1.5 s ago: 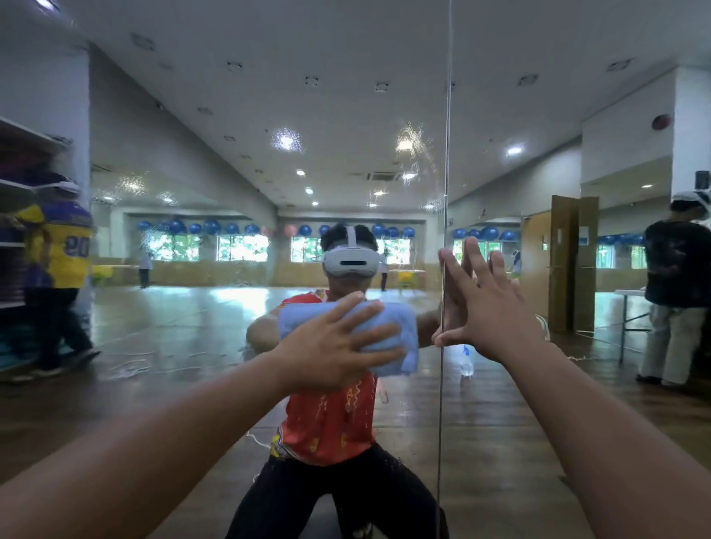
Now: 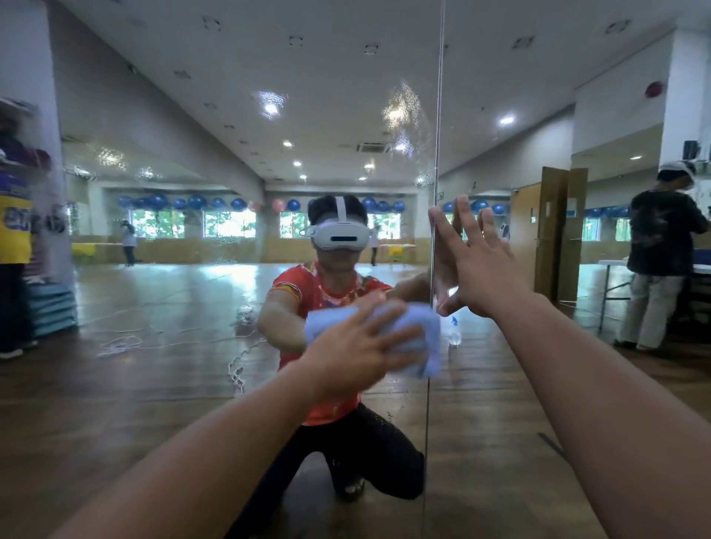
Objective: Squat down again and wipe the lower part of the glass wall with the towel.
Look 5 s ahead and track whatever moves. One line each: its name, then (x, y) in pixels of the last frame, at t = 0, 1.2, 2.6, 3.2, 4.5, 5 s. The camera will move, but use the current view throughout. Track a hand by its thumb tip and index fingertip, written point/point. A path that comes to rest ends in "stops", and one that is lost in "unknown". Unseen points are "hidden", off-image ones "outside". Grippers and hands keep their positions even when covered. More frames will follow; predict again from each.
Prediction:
light blue towel: (373, 339) (342, 276) (367, 448) (267, 329) (186, 517) (251, 377)
left hand: (382, 355)/(421, 344) (356, 295)/(375, 263) (374, 472)/(401, 462) (269, 345)/(306, 324) (184, 526)/(228, 522) (245, 400)/(285, 371)
right hand: (440, 308)/(437, 202) (438, 461)/(448, 349) (440, 452)/(453, 347) (359, 464)/(366, 369) (350, 484)/(356, 374) (379, 506)/(390, 406)

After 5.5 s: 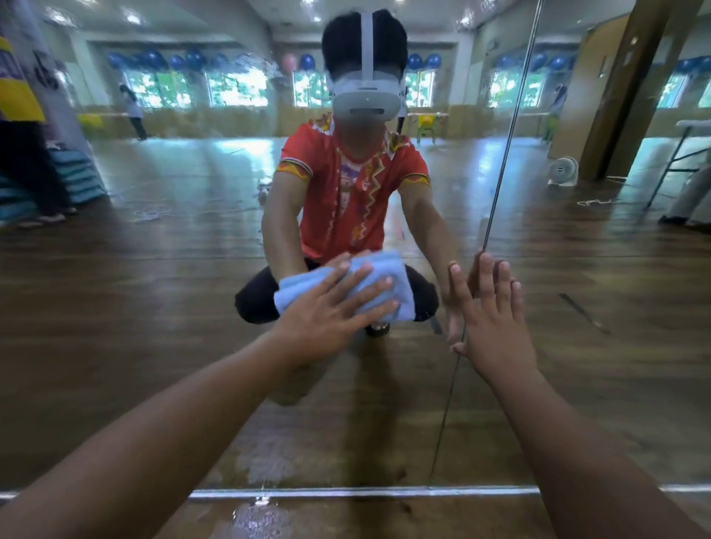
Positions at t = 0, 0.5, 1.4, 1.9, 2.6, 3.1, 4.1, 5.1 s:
light blue towel: (347, 291) (356, 269) (367, 252) (370, 262) (412, 327) (401, 382) (403, 417) (360, 459)
left hand: (354, 319)/(388, 305) (364, 280)/(396, 265) (371, 264)/(402, 243) (374, 282)/(403, 251) (422, 333)/(454, 319) (402, 396)/(439, 390) (410, 426)/(434, 418) (355, 477)/(385, 473)
right hand: (452, 358)/(464, 261) (452, 351)/(465, 263) (454, 349)/(464, 263) (470, 364)/(494, 287) (464, 367)/(494, 287) (466, 362)/(491, 287) (473, 435)/(467, 385) (457, 453)/(456, 399)

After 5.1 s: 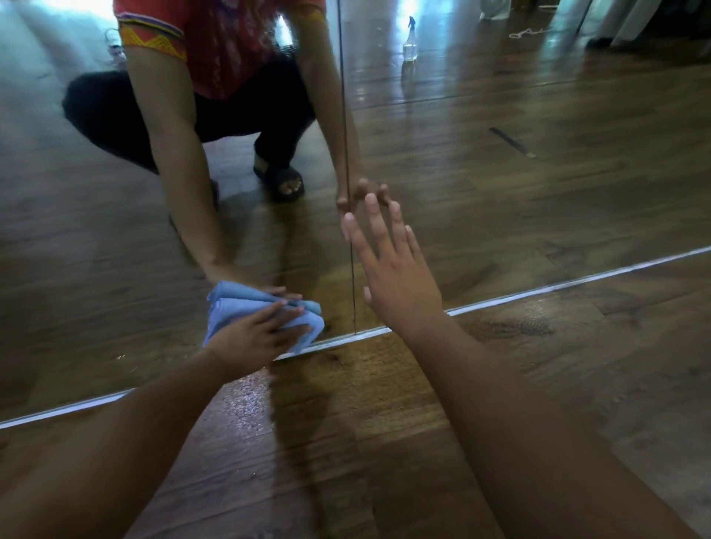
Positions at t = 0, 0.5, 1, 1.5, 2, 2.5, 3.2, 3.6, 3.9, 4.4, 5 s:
light blue towel: (264, 322) (161, 267) (145, 259) (210, 353) (125, 302) outside (97, 354) (180, 365) (106, 380) (25, 392) (92, 396)
left hand: (263, 342)/(298, 330) (165, 274)/(212, 253) (161, 272)/(197, 253) (210, 367)/(220, 364) (131, 308)/(176, 293) outside (101, 367)/(139, 348) (188, 392)/(218, 363) (109, 400)/(128, 366) (15, 394)/outside (71, 398)/(50, 413)
right hand: (370, 282)/(356, 212) (310, 300)/(282, 227) (279, 298)/(241, 234) (291, 291)/(240, 242) (266, 302)/(219, 245) (199, 279)/(134, 216) (205, 324)/(166, 293) (213, 325)/(170, 291) (214, 338)/(164, 301) (185, 338)/(130, 302) (176, 325)/(133, 294)

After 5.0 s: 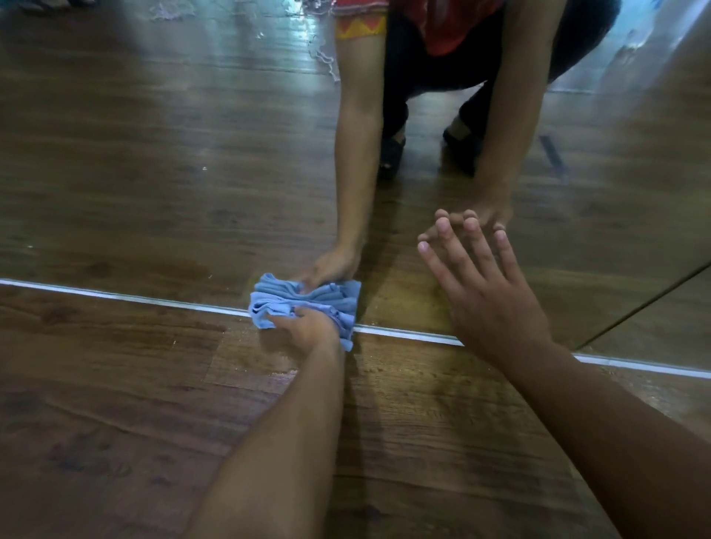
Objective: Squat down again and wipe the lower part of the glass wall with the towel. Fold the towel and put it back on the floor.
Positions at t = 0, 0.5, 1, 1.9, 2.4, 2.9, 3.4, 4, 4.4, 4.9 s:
light blue towel: (303, 315) (376, 319) (354, 259) outside (433, 119) (581, 204) outside hidden hidden hidden
left hand: (291, 309)/(267, 315) (371, 306)/(335, 315) (345, 248)/(300, 258) outside (380, 186)/(444, 101) (573, 172)/(600, 49) unknown
right hand: (462, 285)/(432, 237) (508, 293)/(478, 236) (519, 258)/(510, 167) (539, 222)/(546, 101) (564, 206)/(580, 117) (668, 134)/(625, 108) outside unknown

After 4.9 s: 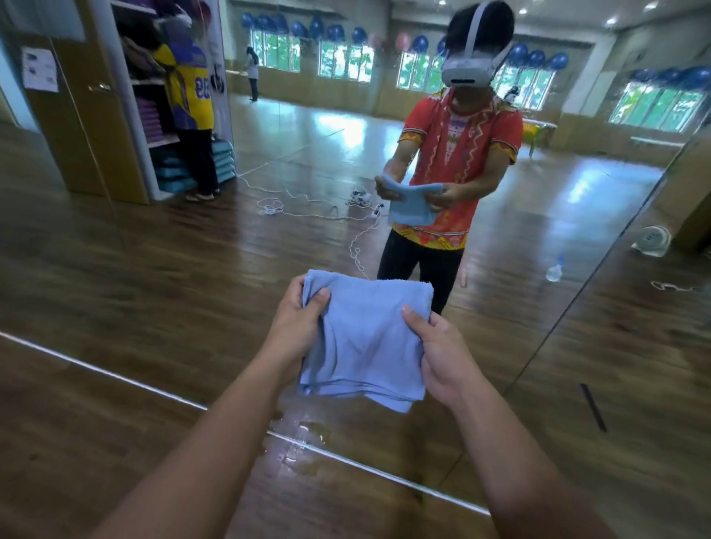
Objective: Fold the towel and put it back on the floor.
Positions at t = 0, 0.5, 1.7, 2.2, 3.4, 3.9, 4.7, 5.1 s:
light blue towel: (366, 338) (292, 350) outside hidden hidden hidden hidden hidden
left hand: (323, 289)/(324, 283) (253, 290)/(258, 307) outside unknown
right hand: (400, 309)/(391, 311) (342, 327)/(331, 335) unknown

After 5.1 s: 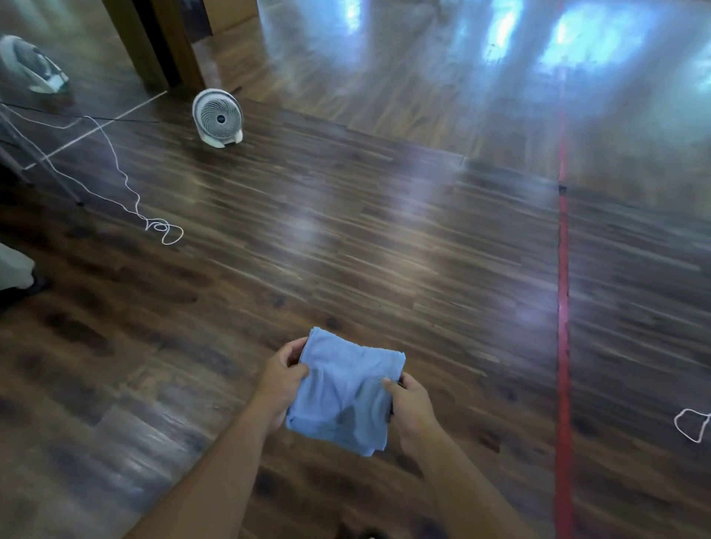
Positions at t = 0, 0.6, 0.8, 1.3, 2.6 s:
left hand: (308, 370)/(315, 342) (315, 363)/(320, 352) (320, 363)/(325, 355) (325, 369)/(328, 361) (323, 370)/(326, 373)
right hand: (383, 381)/(378, 373) (369, 375)/(367, 370) (370, 378)/(368, 374) (371, 383)/(371, 379) (362, 381)/(366, 380)

